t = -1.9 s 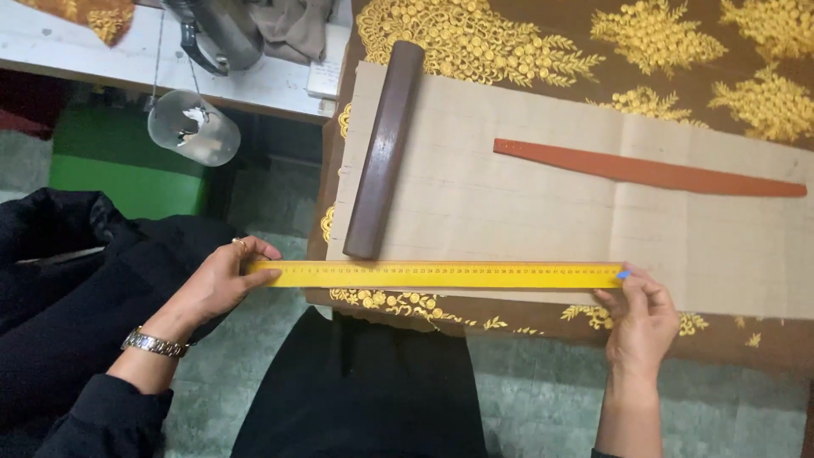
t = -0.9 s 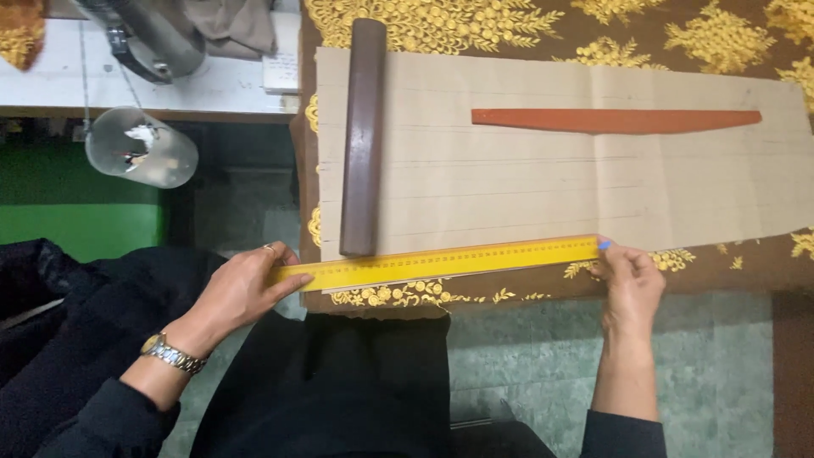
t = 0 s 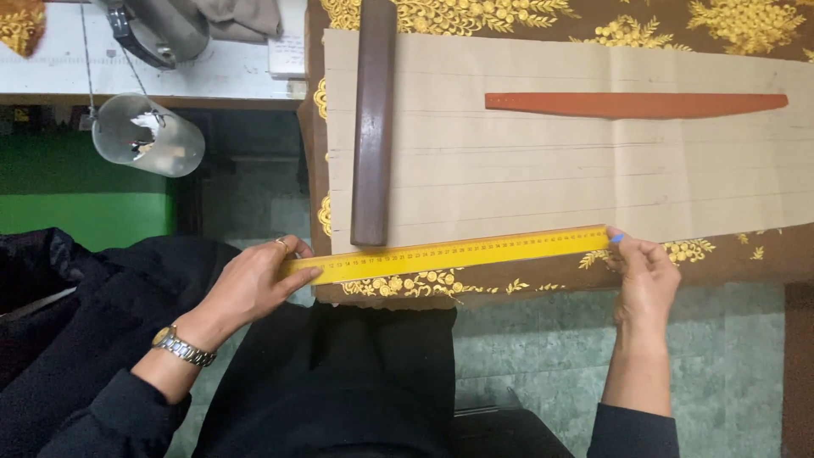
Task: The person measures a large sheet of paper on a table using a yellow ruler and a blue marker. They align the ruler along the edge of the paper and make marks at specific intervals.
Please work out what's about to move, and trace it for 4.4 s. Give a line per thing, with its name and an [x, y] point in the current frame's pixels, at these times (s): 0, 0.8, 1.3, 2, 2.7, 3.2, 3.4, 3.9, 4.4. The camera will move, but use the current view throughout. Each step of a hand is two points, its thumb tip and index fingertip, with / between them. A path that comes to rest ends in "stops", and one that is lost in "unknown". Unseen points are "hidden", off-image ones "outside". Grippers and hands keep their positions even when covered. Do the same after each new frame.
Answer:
blue tailor's chalk: [617, 238] [619, 238] [625, 238] [568, 246] [478, 267] [466, 264] [465, 262] [458, 262] [430, 267]
left hand: [316, 273]/[307, 264] [318, 274]/[307, 260] [316, 274]/[308, 252] [432, 267]/[434, 262] [445, 262]/[428, 250] [441, 256]/[432, 245] [411, 259]/[456, 248] [394, 261]/[455, 253] [395, 259]/[458, 252]
right hand: [621, 238]/[625, 243] [619, 235]/[627, 242] [628, 240]/[631, 243] [577, 252]/[576, 254] [484, 271]/[480, 271] [473, 270]/[469, 270] [470, 266]/[466, 268] [462, 267]/[458, 267] [433, 273]/[430, 275]

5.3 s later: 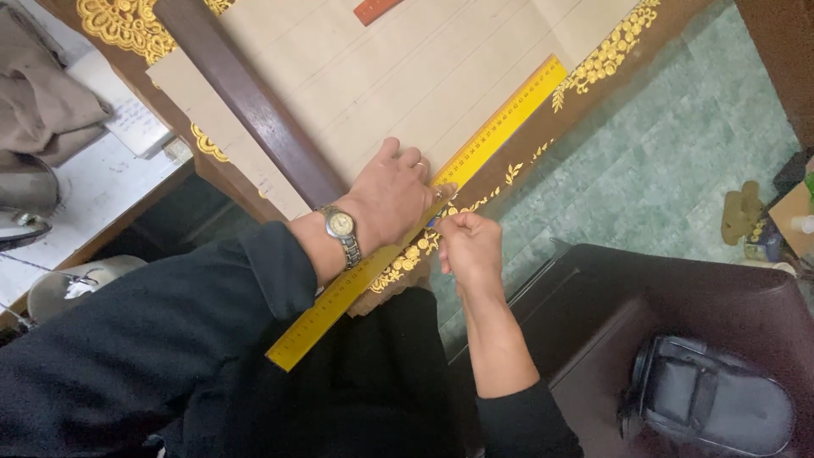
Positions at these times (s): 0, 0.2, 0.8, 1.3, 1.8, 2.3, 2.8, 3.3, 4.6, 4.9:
blue tailor's chalk: [434, 223] hidden hidden hidden [391, 275] [381, 284] [371, 293] [376, 287] [352, 319] [431, 287]
left hand: [395, 238]/[445, 192] [396, 236]/[446, 193] [416, 217]/[440, 202] [416, 212]/[440, 200] [405, 241]/[401, 231] [385, 241]/[419, 225] [391, 240]/[421, 221] [387, 253]/[402, 234] [386, 261]/[402, 235] [351, 316]/[351, 299]
right hand: [440, 226]/[435, 228] [423, 242]/[416, 245] [428, 245]/[419, 243] [411, 265]/[403, 267] [401, 281]/[394, 277] [404, 273]/[396, 271] [380, 295]/[371, 295] [386, 291]/[378, 287] [359, 322]/[354, 318] [436, 285]/[435, 299]

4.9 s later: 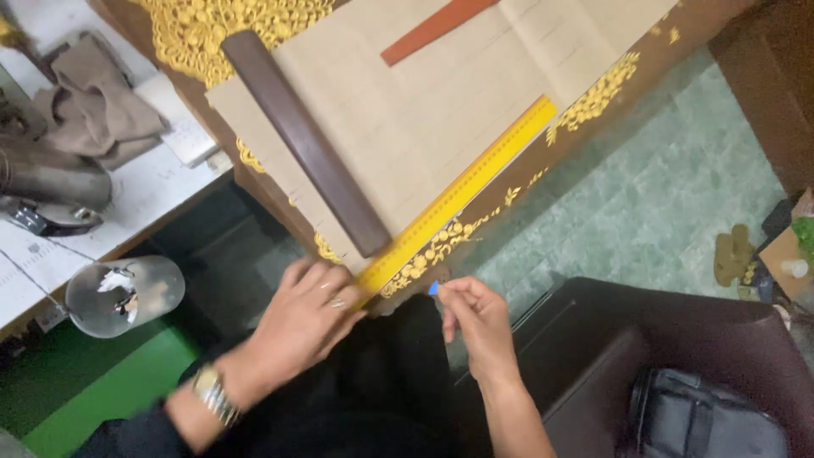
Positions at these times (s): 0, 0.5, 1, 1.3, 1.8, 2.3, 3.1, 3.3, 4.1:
yellow ruler: [436, 216] [414, 224] [469, 120] [464, 93] [482, 71] [501, 80] [557, 44] [565, 43] [565, 43]
blue tailor's chalk: [434, 289] [530, 227] [710, 188] [745, 190] [793, 85] outside outside outside outside
left hand: [364, 309]/[364, 294] [348, 302]/[327, 324] [487, 239]/[481, 255] [514, 181]/[475, 169] [541, 93]/[509, 76] [595, 15]/outside outside outside outside
right hand: [439, 287]/[437, 301] [536, 228]/[535, 236] [721, 190]/[715, 198] [757, 192]/[745, 200] [803, 89]/[796, 95] outside outside outside outside

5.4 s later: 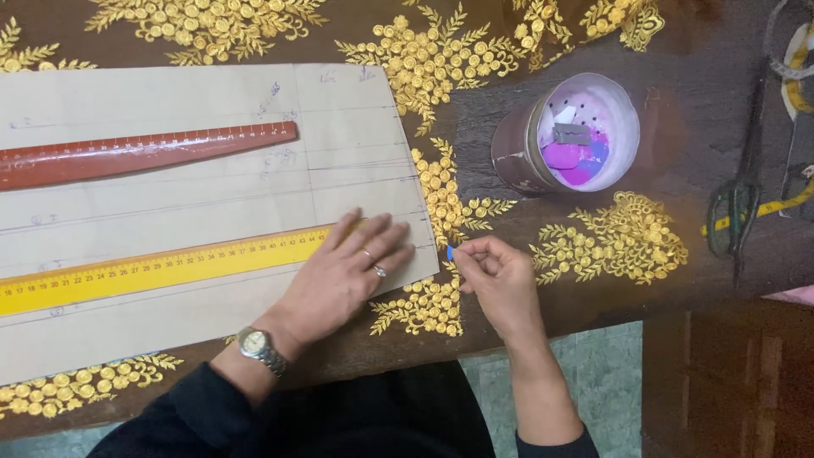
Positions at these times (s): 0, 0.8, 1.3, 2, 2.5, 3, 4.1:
blue tailor's chalk: [450, 252] [436, 247] [434, 244] [434, 247] [439, 264] [435, 258] [437, 267]
left hand: [380, 271]/[411, 252] [388, 284]/[424, 265] [386, 283]/[423, 267] [385, 284]/[422, 269] [388, 284]/[423, 270] [392, 288]/[420, 272] [395, 291]/[419, 275]
right hand: [456, 260]/[455, 256] [439, 251]/[440, 249] [437, 247]/[437, 247] [441, 249]/[444, 250] [444, 267]/[446, 267] [442, 262]/[443, 260] [443, 274]/[442, 272]

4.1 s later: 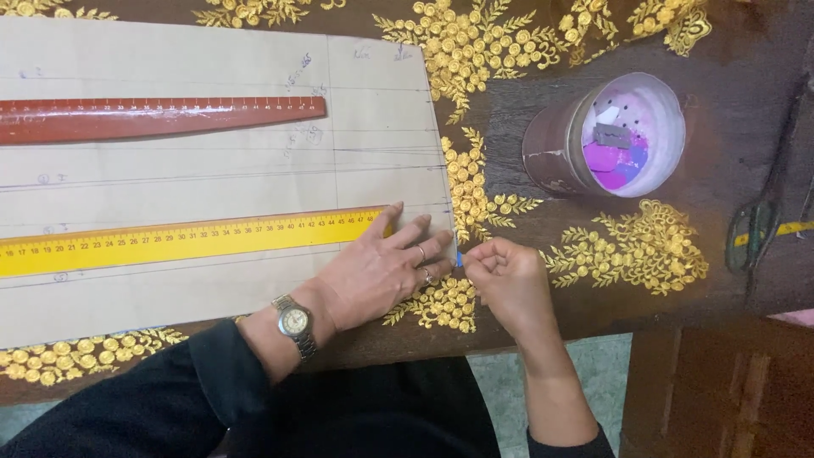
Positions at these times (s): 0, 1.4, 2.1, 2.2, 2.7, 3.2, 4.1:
blue tailor's chalk: [459, 260] [470, 234] [459, 238] [459, 237] [459, 237] hidden hidden
left hand: [417, 280]/[442, 266] [431, 315]/[453, 276] [447, 311]/[455, 279] [446, 312]/[452, 282] [447, 313]/[451, 282] [446, 312]/[449, 286] [452, 305]/[456, 281]
right hand: [465, 267]/[464, 264] [475, 241]/[471, 231] [466, 239]/[460, 231] [466, 238]/[460, 232] [464, 240]/[463, 234] [484, 238]/[480, 228] [478, 239]/[477, 233]

